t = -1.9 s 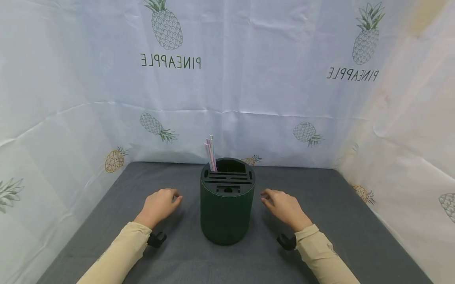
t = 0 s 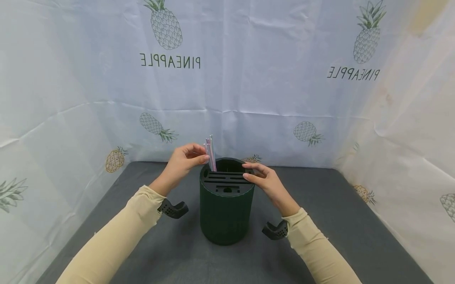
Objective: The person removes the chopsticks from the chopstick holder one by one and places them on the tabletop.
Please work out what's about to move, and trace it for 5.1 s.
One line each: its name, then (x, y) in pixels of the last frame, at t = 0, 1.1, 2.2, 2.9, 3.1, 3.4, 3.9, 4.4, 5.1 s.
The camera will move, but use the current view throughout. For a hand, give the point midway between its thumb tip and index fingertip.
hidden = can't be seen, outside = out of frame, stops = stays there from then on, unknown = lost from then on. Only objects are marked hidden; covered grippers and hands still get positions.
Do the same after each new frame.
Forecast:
pink chopstick: (211, 161) (156, 110) (182, 220) (185, 226) stops
left hand: (207, 158) (137, 74) (183, 190) (188, 200) (188, 201) (188, 201) (186, 156) (202, 145) (209, 154)

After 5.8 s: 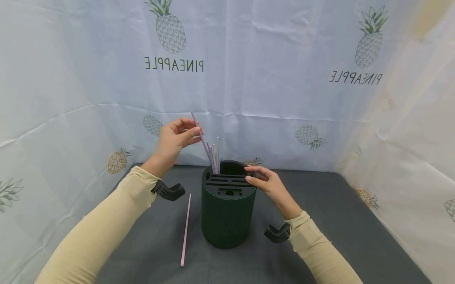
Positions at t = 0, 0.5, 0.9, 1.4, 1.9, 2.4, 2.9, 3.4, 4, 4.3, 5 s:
purple chopstick: (203, 143) (164, 130) (173, 186) (174, 221) (175, 228) stops
purple chopstick: hidden (211, 160) (211, 160) (211, 160) (211, 160) (211, 160) (211, 160) (211, 160) (211, 160) (211, 159) (161, 125)
left hand: (197, 127) (150, 100) (167, 154) (174, 189) (179, 200) (180, 204) (180, 198) (193, 153) (210, 157) (209, 155) (143, 100)

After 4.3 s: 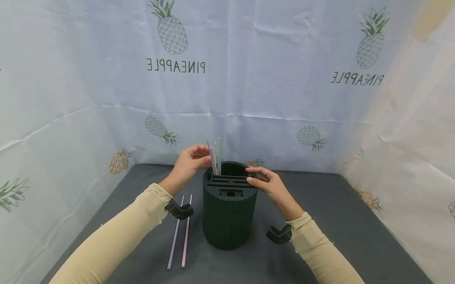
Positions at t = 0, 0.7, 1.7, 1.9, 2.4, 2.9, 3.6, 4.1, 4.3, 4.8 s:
purple chopstick: (212, 159) (163, 125) (164, 220) (165, 227) (166, 231) stops
light blue chopstick: hidden (213, 162) (213, 162) (213, 162) (213, 162) (213, 162) (213, 162) (213, 162) (213, 161) (200, 140)
left hand: (211, 155) (145, 101) (166, 192) (170, 200) (173, 206) (174, 203) (205, 159) (213, 165) (213, 163) (192, 125)

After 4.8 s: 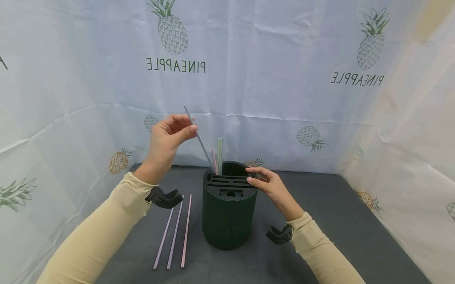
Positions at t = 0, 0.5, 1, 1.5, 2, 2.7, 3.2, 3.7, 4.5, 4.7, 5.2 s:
light blue chopstick: (200, 140) (143, 127) (150, 197) (155, 223) (156, 228) (157, 231) stops
pink chopstick: (215, 162) (215, 162) (215, 162) (215, 162) (215, 162) (215, 162) (215, 162) (213, 163) (203, 144) (178, 126) (144, 174)
left hand: (192, 125) (126, 102) (149, 169) (159, 196) (163, 204) (164, 205) (185, 167) (213, 164) (195, 127) (162, 104) (137, 145)

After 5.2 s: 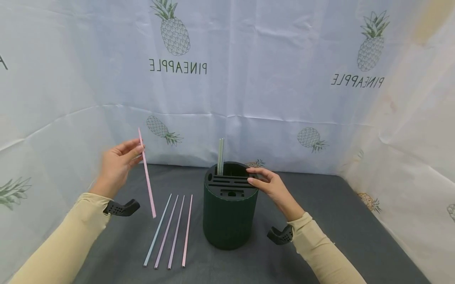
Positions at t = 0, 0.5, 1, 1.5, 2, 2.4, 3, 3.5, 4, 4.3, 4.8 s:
pink chopstick: (146, 173) (145, 216) (146, 229) (146, 233) stops
pale green chopstick: (219, 159) (219, 159) (219, 159) (219, 159) (219, 159) (219, 159) (219, 159) (220, 158) (218, 154) (206, 135) (147, 127)
left hand: (139, 144) (147, 187) (152, 204) (154, 208) (154, 207) (166, 173) (211, 148) (219, 154) (217, 144) (195, 110) (130, 102)

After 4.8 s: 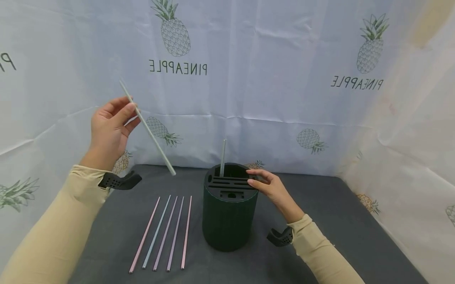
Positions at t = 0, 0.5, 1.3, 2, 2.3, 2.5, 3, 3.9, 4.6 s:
pale green chopstick: (147, 128) (133, 196) (134, 232) (134, 237) stops
pale green chopstick: (223, 160) (223, 160) (223, 160) (223, 160) (223, 160) (223, 160) (223, 160) (223, 159) (207, 136)
left hand: (130, 102) (129, 168) (142, 205) (145, 211) (145, 209) (148, 197) (186, 149) (223, 156) (199, 114)

